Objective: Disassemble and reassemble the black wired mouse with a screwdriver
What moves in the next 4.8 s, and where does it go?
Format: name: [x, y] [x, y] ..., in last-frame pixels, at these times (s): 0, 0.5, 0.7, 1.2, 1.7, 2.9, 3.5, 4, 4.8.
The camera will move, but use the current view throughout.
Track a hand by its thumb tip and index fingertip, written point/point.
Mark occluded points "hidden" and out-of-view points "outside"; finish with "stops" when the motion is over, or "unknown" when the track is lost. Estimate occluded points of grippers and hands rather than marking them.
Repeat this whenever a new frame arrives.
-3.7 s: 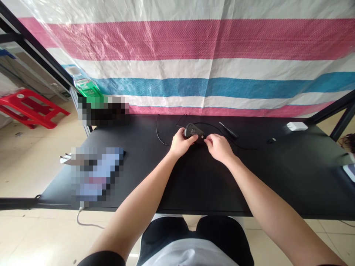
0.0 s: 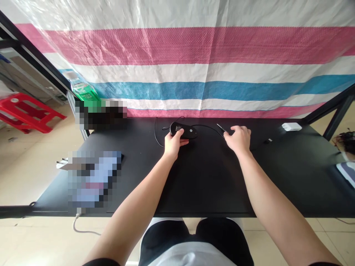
black-handled screwdriver: [226, 132] [220, 128] [215, 132] [212, 135] stops
left hand: [183, 129]/[182, 131] [186, 131]/[182, 131] [187, 131]/[181, 131] [188, 132]/[182, 131] [188, 132]/[182, 131] [189, 135]/[184, 135] stops
right hand: [227, 133]/[229, 129] [220, 127]/[220, 128] [216, 131]/[216, 132] [214, 134]/[213, 136] [213, 134]/[212, 136] [211, 132]/[214, 135] [211, 133]/[213, 134] [211, 131]/[210, 134] [212, 133]/[213, 134]

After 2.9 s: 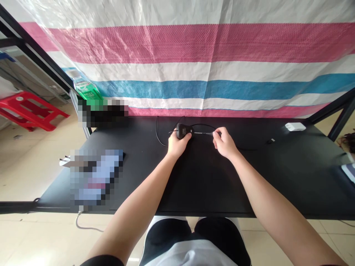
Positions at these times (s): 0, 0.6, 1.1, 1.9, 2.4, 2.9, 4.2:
right hand: [213, 131]/[215, 134] [212, 132]/[215, 133] [213, 131]/[212, 133] [213, 132]/[215, 133] [214, 130]/[213, 139] [213, 130]/[216, 141] [211, 130]/[214, 143]

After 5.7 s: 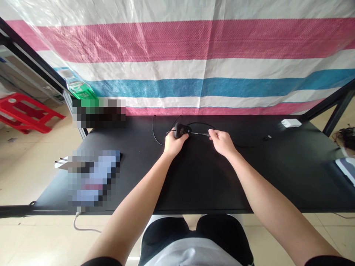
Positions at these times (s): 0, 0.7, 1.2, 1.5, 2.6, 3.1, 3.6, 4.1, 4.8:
right hand: [209, 128]/[211, 140] [209, 129]/[212, 140] [208, 130]/[211, 137] [208, 132]/[209, 134] [209, 132]/[209, 132] [209, 130]/[208, 136] [208, 129]/[211, 141] stops

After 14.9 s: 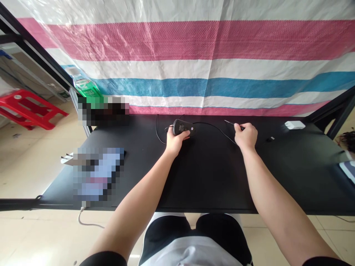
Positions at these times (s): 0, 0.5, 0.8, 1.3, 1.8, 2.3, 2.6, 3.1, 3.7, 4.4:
black wired mouse: [183, 127] [186, 130] [193, 133] [198, 133] [202, 134] stops
black-handled screwdriver: [237, 126] [230, 127] stops
left hand: [189, 131]/[181, 127] [189, 134]/[184, 126] [189, 139]/[191, 127] [192, 145]/[196, 126] [191, 142]/[195, 135] [194, 141]/[197, 139] [176, 127]/[178, 127] [179, 130]/[177, 130] [185, 135]/[184, 134] [200, 143]/[199, 130]
right hand: [236, 125]/[237, 127] [220, 126]/[224, 126] [203, 127]/[200, 128] [199, 137]/[200, 125] [203, 137]/[204, 124] [208, 132]/[206, 125] [215, 131]/[219, 137] [217, 132]/[222, 138] [215, 132]/[218, 138] [210, 129]/[211, 125]

